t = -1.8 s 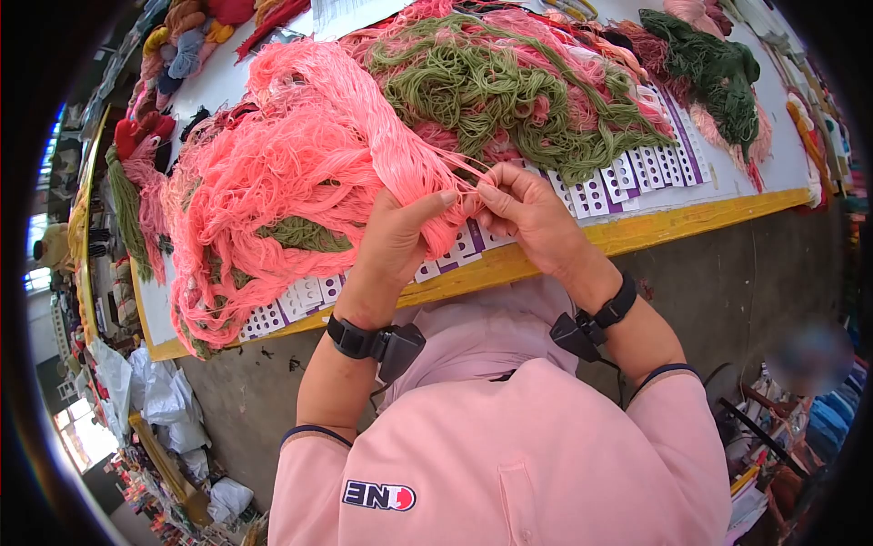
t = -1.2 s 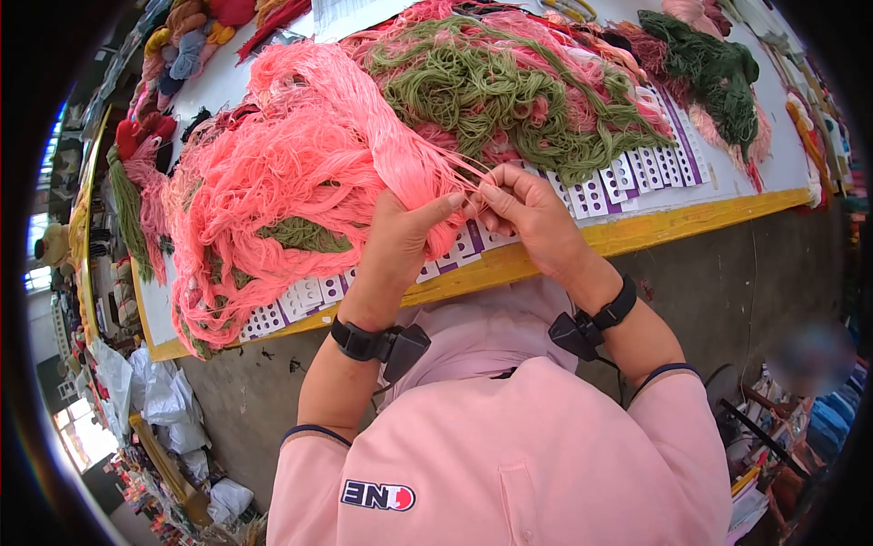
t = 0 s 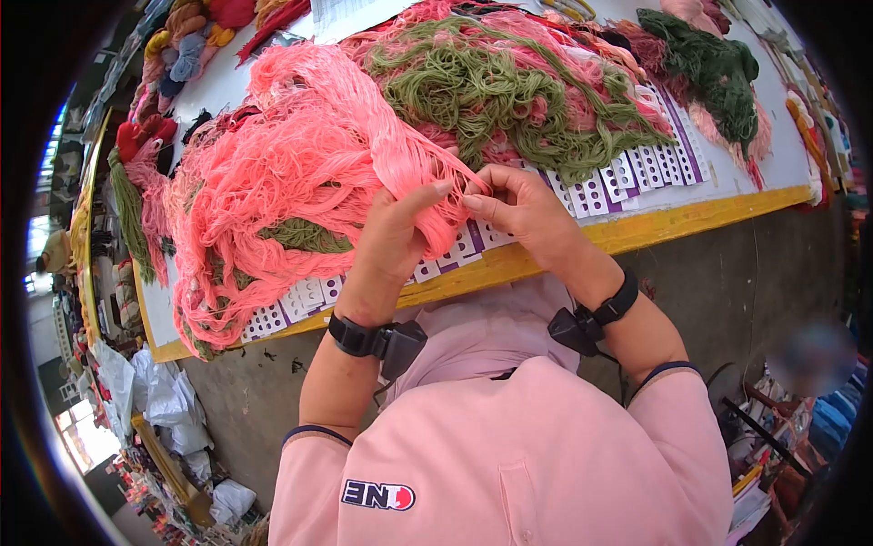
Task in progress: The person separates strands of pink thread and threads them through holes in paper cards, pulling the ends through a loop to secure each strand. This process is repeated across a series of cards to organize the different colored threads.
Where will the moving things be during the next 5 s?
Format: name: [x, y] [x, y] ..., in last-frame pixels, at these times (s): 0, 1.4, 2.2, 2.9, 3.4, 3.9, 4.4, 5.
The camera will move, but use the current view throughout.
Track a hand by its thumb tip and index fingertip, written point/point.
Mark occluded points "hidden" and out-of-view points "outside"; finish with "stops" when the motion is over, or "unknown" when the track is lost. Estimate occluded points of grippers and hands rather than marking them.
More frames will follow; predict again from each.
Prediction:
large pink thread skein: [375, 130] [378, 131] [312, 153] [217, 185] [397, 103] [394, 109] [406, 113] [401, 115]
thin bunch of pink strands: hidden hidden [467, 125] [719, 215] [666, 183] [667, 182] [664, 182] [654, 185]
left hand: [447, 186]/[446, 159] [461, 202]/[461, 183] [212, 168]/[236, 112] [115, 196]/[117, 204] [525, 186]/[526, 191] [535, 192]/[531, 193] [526, 199]/[527, 198] [509, 191]/[506, 193]
right hand: [466, 202]/[467, 203] [473, 189]/[469, 191] [554, 166]/[546, 169] [827, 240]/[823, 239] [555, 176]/[559, 176] [545, 170]/[549, 177] [541, 191]/[540, 188] [540, 191]/[545, 181]

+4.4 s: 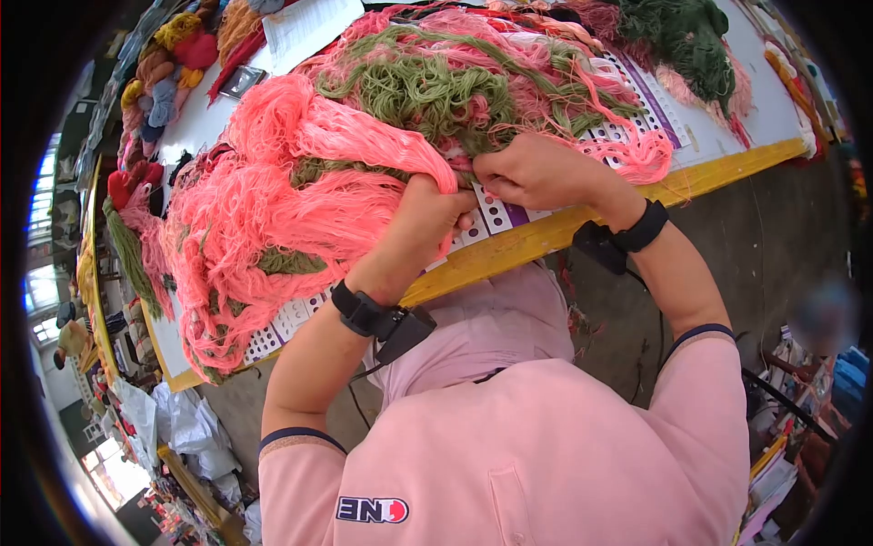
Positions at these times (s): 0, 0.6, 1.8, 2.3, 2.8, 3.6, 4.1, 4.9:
large pink thread skein: [348, 134] [343, 137] [241, 190] [324, 152] [327, 156] [312, 153] [241, 188] [305, 147]
thin bunch of pink strands: [630, 154] [620, 160] [379, 186] [460, 193] [464, 197] [424, 204] stops
left hand: [480, 197]/[481, 195] [461, 191]/[460, 193] [249, 175]/[262, 171] [452, 198]/[457, 192] [442, 211]/[428, 210] [337, 202]/[342, 208] [331, 256]/[316, 227] [310, 167]/[316, 180]
right hand: [494, 186]/[494, 183] [494, 186]/[499, 174] [493, 189]/[491, 178] [488, 193]/[489, 179] [492, 205]/[489, 181] [557, 292]/[558, 291] [546, 264]/[533, 270] [627, 256]/[624, 250]

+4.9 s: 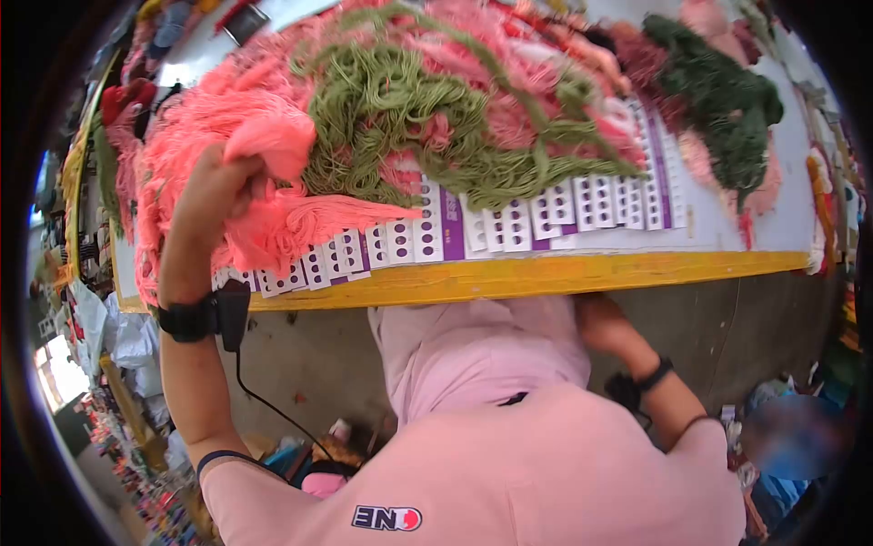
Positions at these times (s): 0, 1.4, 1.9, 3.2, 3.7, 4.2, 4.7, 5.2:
large pink thread skein: [252, 130] [309, 139] [307, 147] [302, 148] stops
left hand: [252, 153]/[256, 168] [440, 185]/[437, 155] [419, 180]/[439, 162] [427, 195]/[419, 160] [428, 201]/[424, 163] [428, 201]/[430, 166] stops
right hand: [574, 314]/[573, 306] [463, 193]/[458, 205] [453, 202]/[452, 206] [450, 212]/[456, 220] [452, 206]/[454, 211] [460, 198]/[464, 201] [464, 195]/[465, 200] [456, 204]/[458, 214]

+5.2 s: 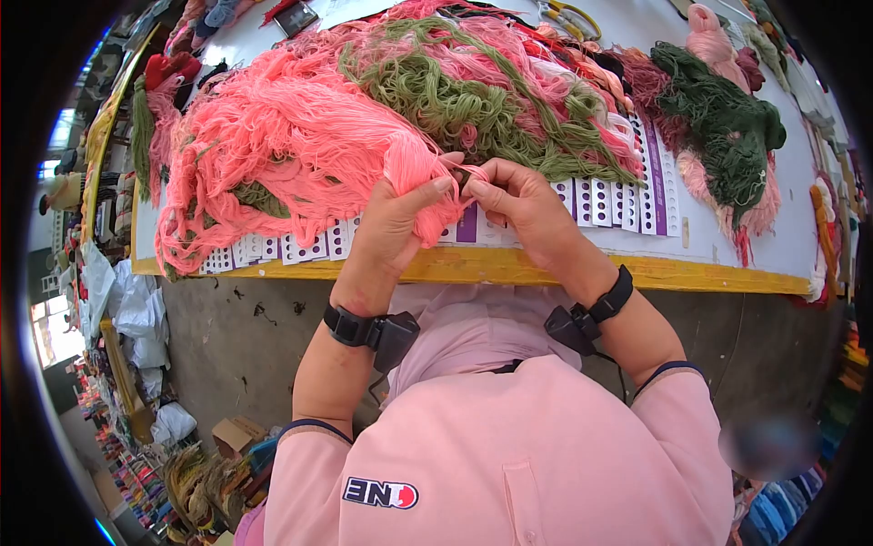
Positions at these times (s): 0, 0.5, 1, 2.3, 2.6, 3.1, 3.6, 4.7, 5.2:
large pink thread skein: [348, 123] [347, 123] [349, 125] [352, 123] [350, 120] [354, 120] [353, 121] [354, 119] [276, 124]
left hand: [446, 179]/[454, 156] [441, 177]/[445, 153] [445, 183]/[445, 154] [442, 190]/[445, 167] [448, 185]/[450, 166] [455, 185]/[453, 163] [460, 187]/[460, 170] [441, 181]/[449, 162] [159, 163]/[173, 143]
right hand: [472, 185]/[473, 195] [462, 187]/[464, 193] [463, 195]/[462, 199] [478, 181]/[474, 190] [476, 181]/[472, 191] [470, 175]/[470, 183] [461, 175]/[460, 179] [475, 174]/[472, 179] [723, 129]/[725, 141]

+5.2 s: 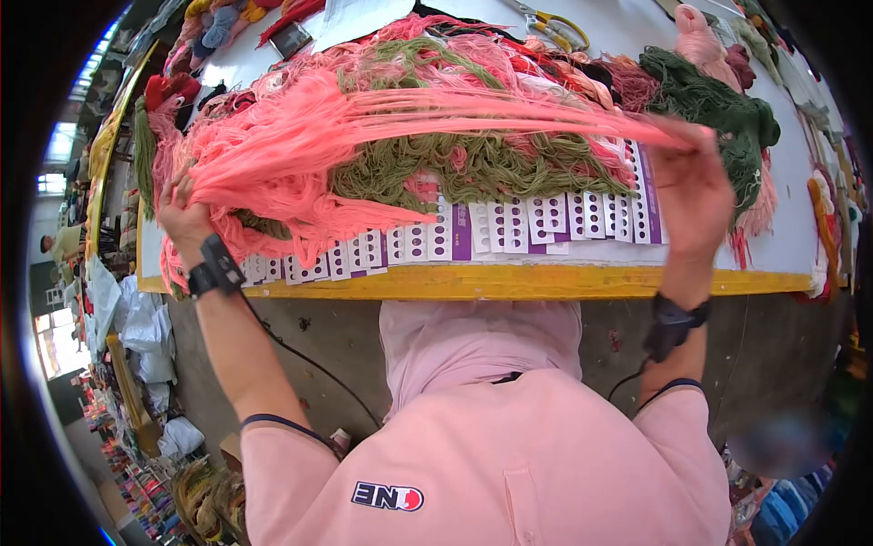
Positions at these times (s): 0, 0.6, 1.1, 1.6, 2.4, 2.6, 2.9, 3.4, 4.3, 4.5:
large pink thread skein: [273, 153] [324, 137] [359, 144] [352, 143] [354, 144] [356, 146] [358, 143] [362, 143] [368, 155] [345, 152]
thin bunch of pink strands: [525, 116] [660, 186] [645, 181] [634, 189] [630, 194] [628, 194] [633, 193] [634, 195] [632, 197] [470, 214]
left hand: [163, 185]/[175, 166] [401, 167]/[410, 178] [470, 223]/[466, 216] [441, 222]/[437, 213] [440, 205]/[443, 208] [450, 215]/[450, 212] [452, 220]/[448, 215] [459, 217]/[454, 212] [470, 247]/[485, 224] [389, 204]/[402, 189]
right hand: [709, 135]/[711, 148] [546, 192]/[543, 184] [492, 209]/[492, 207] [497, 206]/[496, 204] [490, 217]/[500, 209] [491, 218]/[501, 211] [492, 218]/[502, 211] [493, 218]/[503, 210] [492, 207]/[497, 203] [499, 210]/[503, 204]

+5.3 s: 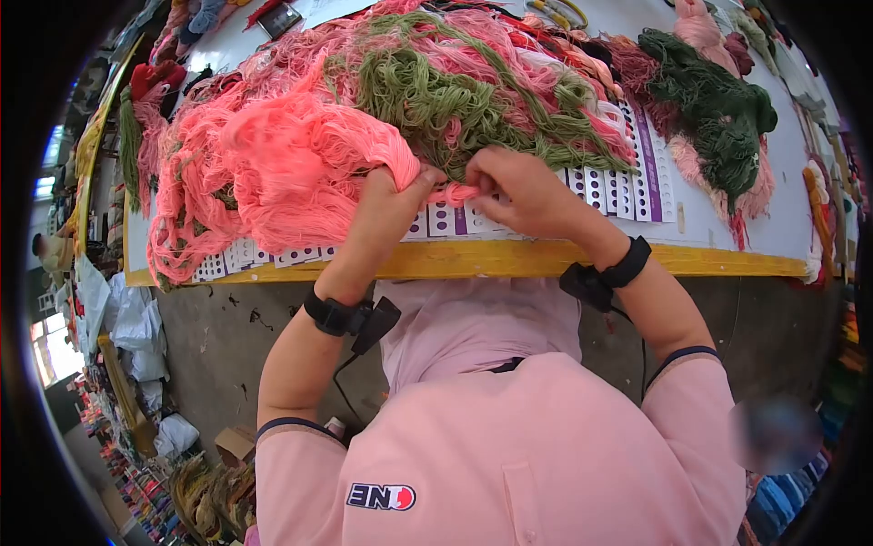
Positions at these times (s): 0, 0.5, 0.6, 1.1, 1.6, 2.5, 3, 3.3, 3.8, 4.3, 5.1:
large pink thread skein: [325, 139] [337, 144] [321, 141] [191, 142] [371, 96] [367, 100] [370, 104] stops
thin bunch of pink strands: [453, 195] [471, 188] [441, 183] [364, 140] hidden hidden hidden hidden hidden hidden hidden
left hand: [436, 174]/[444, 179] [450, 192]/[454, 187] [417, 176]/[420, 181] [104, 128]/[110, 112] [431, 138]/[471, 135] [445, 173]/[450, 149] [454, 179]/[457, 150] [449, 182]/[453, 155] [451, 186]/[457, 162] [451, 180]/[455, 156] [445, 186]/[448, 165]
right hand: [478, 200]/[478, 184] [477, 198]/[481, 177] [478, 198]/[482, 173] [485, 181]/[465, 139] [500, 171]/[498, 169] [482, 173]/[476, 187] [478, 181]/[471, 194] [489, 173]/[481, 188] [492, 172]/[483, 187] [469, 186]/[470, 186] [479, 188]/[479, 189]

